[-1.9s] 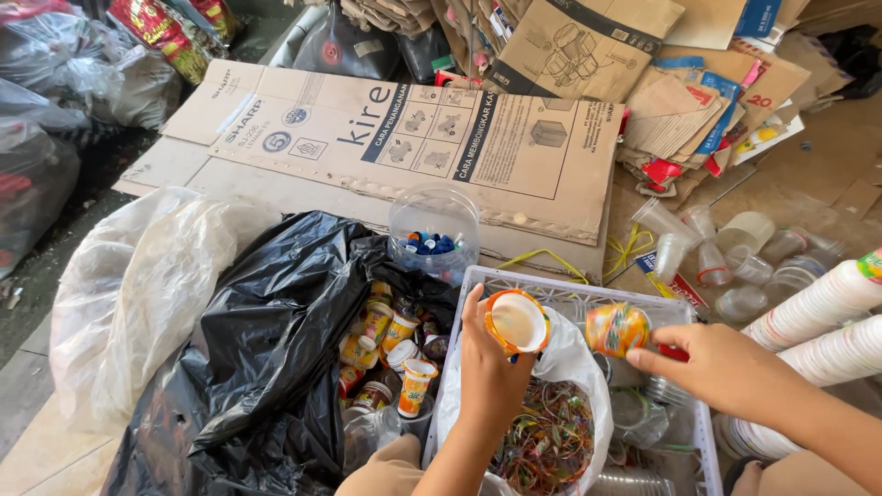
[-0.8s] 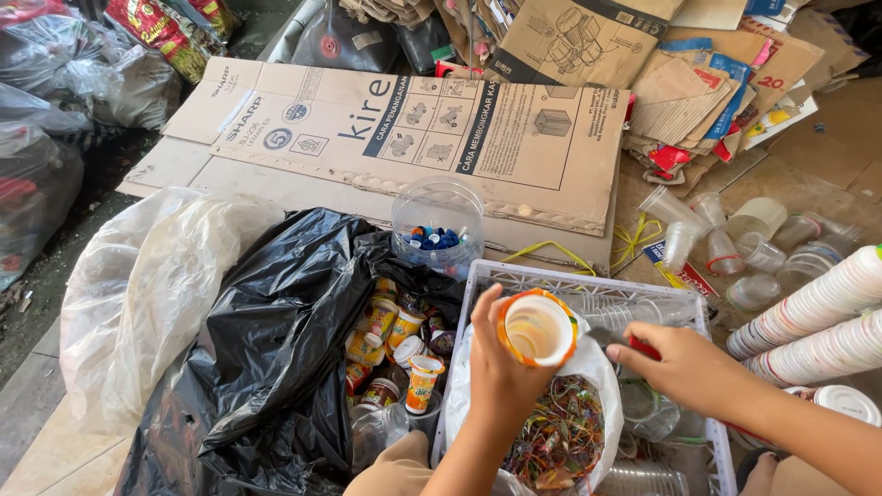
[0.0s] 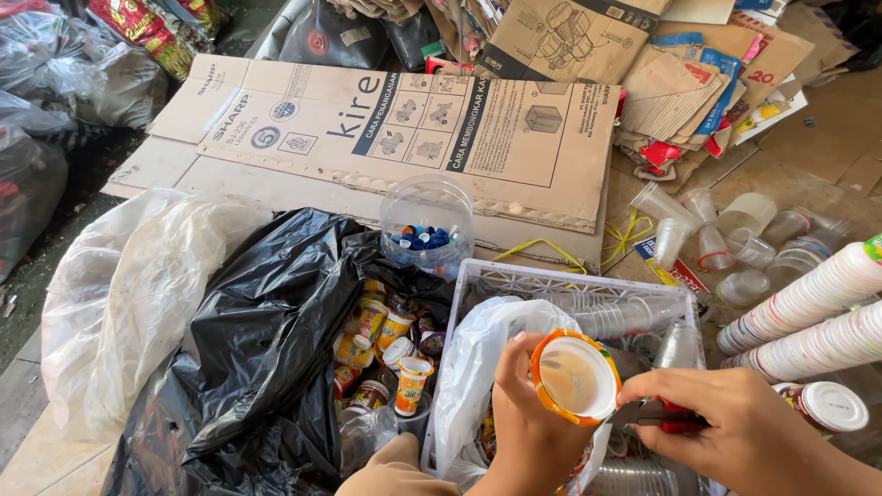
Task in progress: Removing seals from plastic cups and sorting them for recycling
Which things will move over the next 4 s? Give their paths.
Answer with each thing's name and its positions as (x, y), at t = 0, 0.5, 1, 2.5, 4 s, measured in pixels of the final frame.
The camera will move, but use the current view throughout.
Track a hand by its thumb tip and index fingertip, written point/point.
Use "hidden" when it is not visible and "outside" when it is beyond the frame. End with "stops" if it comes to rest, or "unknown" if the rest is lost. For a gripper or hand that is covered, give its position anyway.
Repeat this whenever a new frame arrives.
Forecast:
orange and white plastic cup: (573, 379) (595, 387) (637, 439) (547, 372) (573, 400)
red utility knife: (668, 415) (681, 401) (774, 333) (641, 375) (612, 431)
left hand: (606, 388)/(527, 339) (637, 397)/(582, 337) (653, 453)/(635, 387) (573, 375)/(546, 333) (569, 407)/(561, 338)
right hand: (651, 439)/(624, 404) (651, 418)/(652, 419) (722, 303)/(713, 306) (657, 345)/(638, 336) (622, 414)/(604, 410)

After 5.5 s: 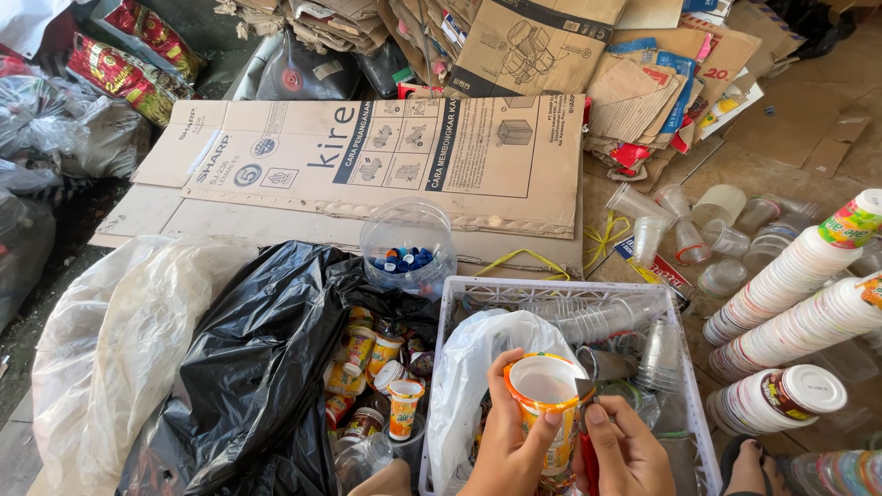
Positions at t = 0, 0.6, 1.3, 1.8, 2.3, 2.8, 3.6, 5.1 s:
left hand: (553, 412)/(521, 352) (550, 409)/(519, 351) (551, 411)/(516, 352) (552, 411)/(517, 356) (560, 415)/(521, 357) (561, 415)/(519, 358) (554, 410)/(514, 354) (575, 423)/(487, 338)

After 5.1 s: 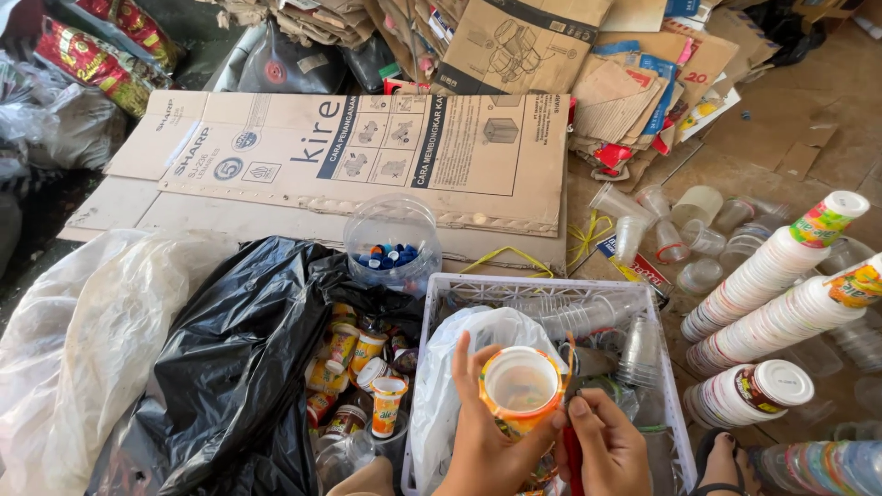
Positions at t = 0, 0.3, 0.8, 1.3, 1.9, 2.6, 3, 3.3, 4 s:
thin orange cup rim strip: (571, 358) (567, 368) (567, 366) (564, 359) (564, 364) (559, 348) (565, 343) (560, 344) (577, 369)
left hand: (555, 418)/(469, 335) (537, 438)/(490, 329) (520, 428)/(489, 334) (530, 426)/(486, 336) (531, 416)/(478, 331) (520, 412)/(477, 338) (524, 412)/(486, 343) (527, 417)/(489, 351) (540, 415)/(499, 359)

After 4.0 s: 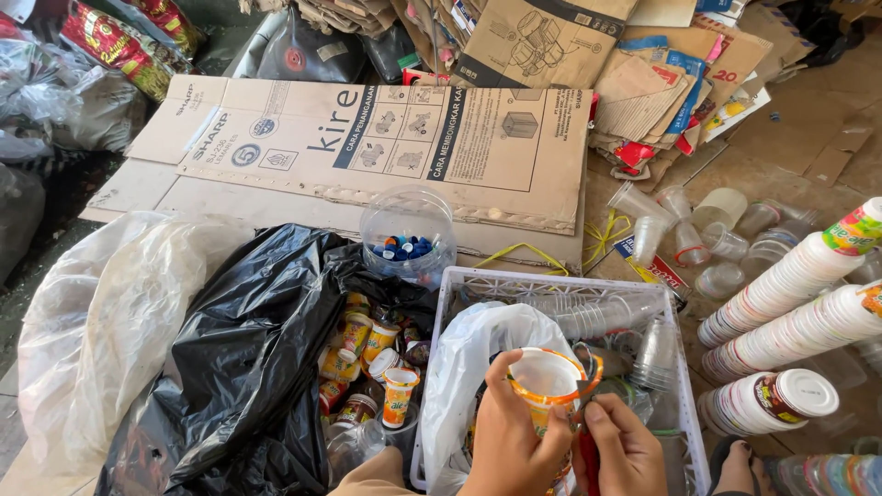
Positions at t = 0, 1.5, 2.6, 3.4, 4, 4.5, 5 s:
orange and white plastic cup: (546, 390) (548, 386) (544, 380) (531, 362) (545, 376) (537, 379) (532, 389)
thin orange cup rim strip: (597, 369) (611, 371) (592, 361) (572, 349) (598, 357) (584, 355) (575, 364)
left hand: (557, 414)/(517, 356) (570, 406)/(517, 356) (570, 397)/(506, 353) (548, 387)/(483, 348) (557, 390)/(490, 359) (559, 398)/(487, 348) (567, 406)/(486, 339)
right hand: (597, 413)/(577, 419) (598, 407)/(578, 408) (595, 406)/(573, 410) (587, 402)/(570, 414) (601, 404)/(580, 401) (591, 410)/(570, 406) (586, 418)/(565, 415)

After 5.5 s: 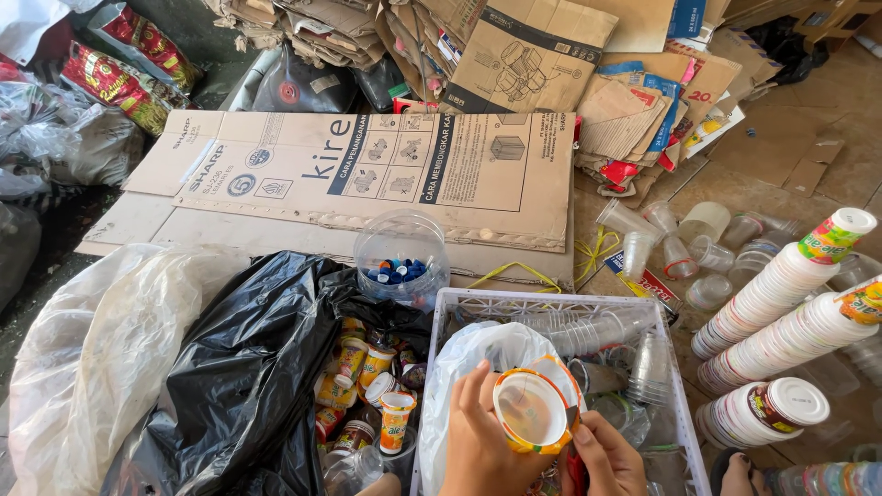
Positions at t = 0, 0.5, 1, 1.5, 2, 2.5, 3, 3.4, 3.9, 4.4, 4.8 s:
orange and white plastic cup: (529, 411) (527, 403) (520, 399) (515, 398) (524, 403) (521, 403) (520, 400) (519, 395) (521, 394) (523, 391) (542, 397)
thin orange cup rim strip: (569, 379) (570, 377) (591, 440) (567, 452) (578, 395) (575, 396) (573, 400) (563, 398) (563, 398) (563, 391) (576, 386)
left hand: (563, 420)/(481, 365) (558, 418)/(475, 362) (549, 413)/(471, 360) (548, 417)/(463, 365) (560, 414)/(471, 369) (557, 413)/(467, 365) (555, 413)/(471, 361) (552, 404)/(472, 354) (557, 400)/(476, 356) (549, 406)/(480, 355) (549, 419)/(501, 353)
right hand: (580, 434)/(557, 432) (579, 430)/(564, 441) (566, 441)/(552, 443) (578, 432)/(564, 435) (574, 435)/(559, 437) (573, 436)/(558, 433) (573, 436)/(559, 431) (567, 432)/(551, 433) (566, 428)/(549, 437) (566, 425)/(550, 436) (582, 417)/(563, 430)

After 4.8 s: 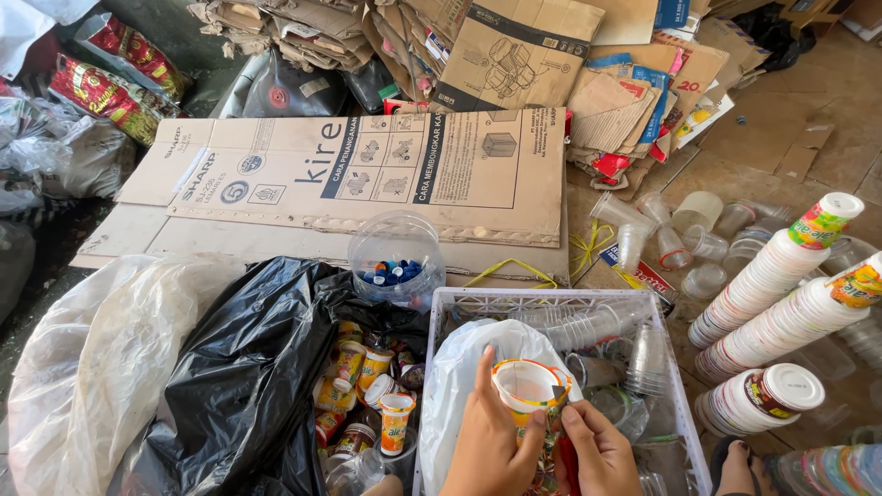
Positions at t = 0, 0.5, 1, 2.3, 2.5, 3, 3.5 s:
orange and white plastic cup: (529, 397) (528, 396) (529, 400) (524, 394) (509, 384) (465, 384) (480, 401)
red utility knife: (566, 449) (569, 453) (575, 451) (566, 443) (562, 442) (557, 440) (552, 438)
thin orange cup rim strip: (562, 384) (568, 373) (570, 368) (571, 387) (564, 367) (519, 407) hidden
left hand: (537, 419)/(488, 355) (545, 416)/(490, 370) (554, 418)/(490, 382) (547, 411)/(502, 373) (531, 400)/(480, 366) (479, 413)/(407, 350) (490, 427)/(416, 357)
right hand: (572, 415)/(554, 429) (578, 416)/(560, 430) (583, 417)/(565, 430) (574, 406)/(561, 438) (566, 399)/(557, 441) (522, 427)/(557, 470) (525, 429)/(558, 465)

